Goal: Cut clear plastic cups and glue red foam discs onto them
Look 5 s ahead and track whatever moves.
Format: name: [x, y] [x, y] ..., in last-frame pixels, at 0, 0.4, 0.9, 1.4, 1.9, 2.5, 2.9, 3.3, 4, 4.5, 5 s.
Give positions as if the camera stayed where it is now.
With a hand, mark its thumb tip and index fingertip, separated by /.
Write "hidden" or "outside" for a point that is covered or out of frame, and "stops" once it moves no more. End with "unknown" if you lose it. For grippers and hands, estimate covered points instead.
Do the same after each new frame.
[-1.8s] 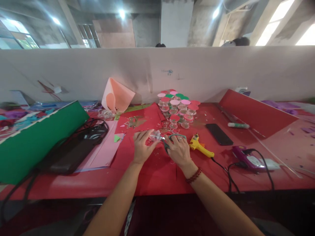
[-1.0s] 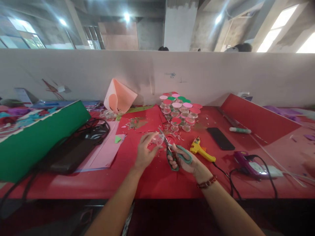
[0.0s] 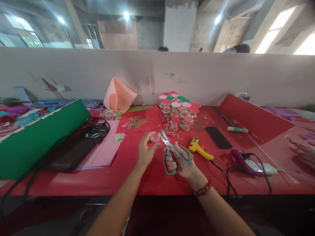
green-handled scissors: [171, 148] [170, 149] [168, 147] [172, 144] [174, 134] [163, 134] [162, 139] [163, 139] [162, 140] [166, 138] [162, 141]
small clear plastic cup: [155, 138] [154, 138] [153, 143] [153, 143] [159, 143] [142, 129] [144, 131] [147, 132] [146, 132] stops
left hand: [160, 144]/[154, 133] [158, 144]/[153, 134] [149, 138]/[148, 137] [149, 137]/[151, 139] [160, 148]/[158, 136] [146, 134]/[144, 127] [147, 136]/[144, 128] [149, 136]/[146, 129] [145, 134]/[145, 128] [145, 134]/[143, 128] [147, 136]/[141, 128]
right hand: [174, 143]/[168, 152] [173, 144]/[168, 153] [172, 143]/[165, 151] [174, 141]/[167, 147] [174, 134]/[173, 138] [163, 143]/[163, 134] [166, 145]/[163, 136] [166, 145]/[164, 136] [164, 147]/[161, 138] [167, 144]/[166, 133] [164, 148]/[162, 139]

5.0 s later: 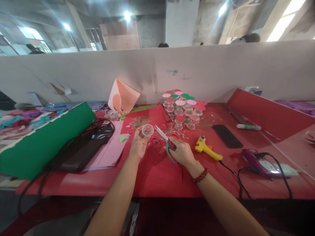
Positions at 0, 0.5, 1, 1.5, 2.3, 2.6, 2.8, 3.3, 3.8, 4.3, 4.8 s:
left hand: [151, 136]/[145, 128] [148, 132]/[147, 129] [147, 131]/[149, 130] [149, 131]/[149, 133] [146, 131]/[149, 130] stops

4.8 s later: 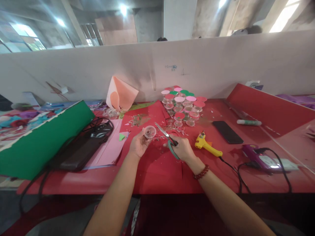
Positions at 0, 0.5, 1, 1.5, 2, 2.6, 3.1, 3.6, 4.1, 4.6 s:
left hand: [145, 128]/[148, 129] [146, 129]/[149, 128] [144, 129]/[149, 126] [152, 134]/[148, 128] [154, 136]/[149, 126] [149, 132]/[145, 130] stops
right hand: [167, 144]/[167, 142] [165, 144]/[167, 137] [168, 144]/[169, 137] [168, 141]/[170, 135] [166, 146]/[166, 136] [166, 146]/[166, 136] [164, 147]/[164, 139] [163, 147]/[163, 140] [163, 147]/[163, 144] [165, 146]/[165, 149]

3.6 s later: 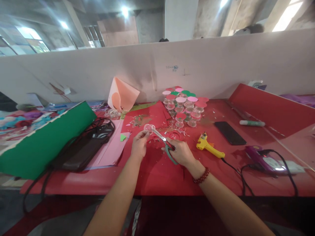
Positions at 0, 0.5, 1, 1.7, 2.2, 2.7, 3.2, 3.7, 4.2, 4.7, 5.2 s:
right hand: [164, 148]/[164, 141] [164, 148]/[164, 145] [166, 147]/[166, 150] [165, 147]/[167, 139] [166, 148]/[166, 146] [165, 148]/[165, 148] [166, 148]/[167, 147] [167, 147]/[167, 141] [166, 148]/[166, 140] [167, 147]/[167, 144] [164, 150]/[164, 150]

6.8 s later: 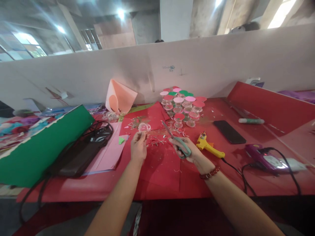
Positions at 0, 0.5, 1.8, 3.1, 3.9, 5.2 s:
green-handled scissors: [174, 138] [166, 140] [166, 142] [172, 138] [166, 141] [168, 142]
small clear plastic cup: [144, 128] [147, 130] [147, 130] [145, 131] [148, 132] [150, 132]
right hand: [169, 141]/[171, 145] [165, 148]/[166, 138] [164, 149]/[166, 139] [169, 144]/[172, 142] [166, 148]/[167, 139] [166, 147]/[167, 147]

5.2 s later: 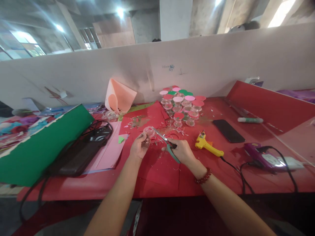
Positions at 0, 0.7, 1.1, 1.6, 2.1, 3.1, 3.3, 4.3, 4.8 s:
green-handled scissors: [167, 142] [166, 140] [174, 135] [165, 140] stops
right hand: [165, 146]/[166, 147] [165, 147]/[166, 137] [169, 142]/[172, 135] [164, 147]/[166, 139] [165, 146]/[165, 142] [165, 147]/[166, 138] [165, 148]/[165, 139] [165, 147]/[166, 138] [166, 146]/[166, 145]

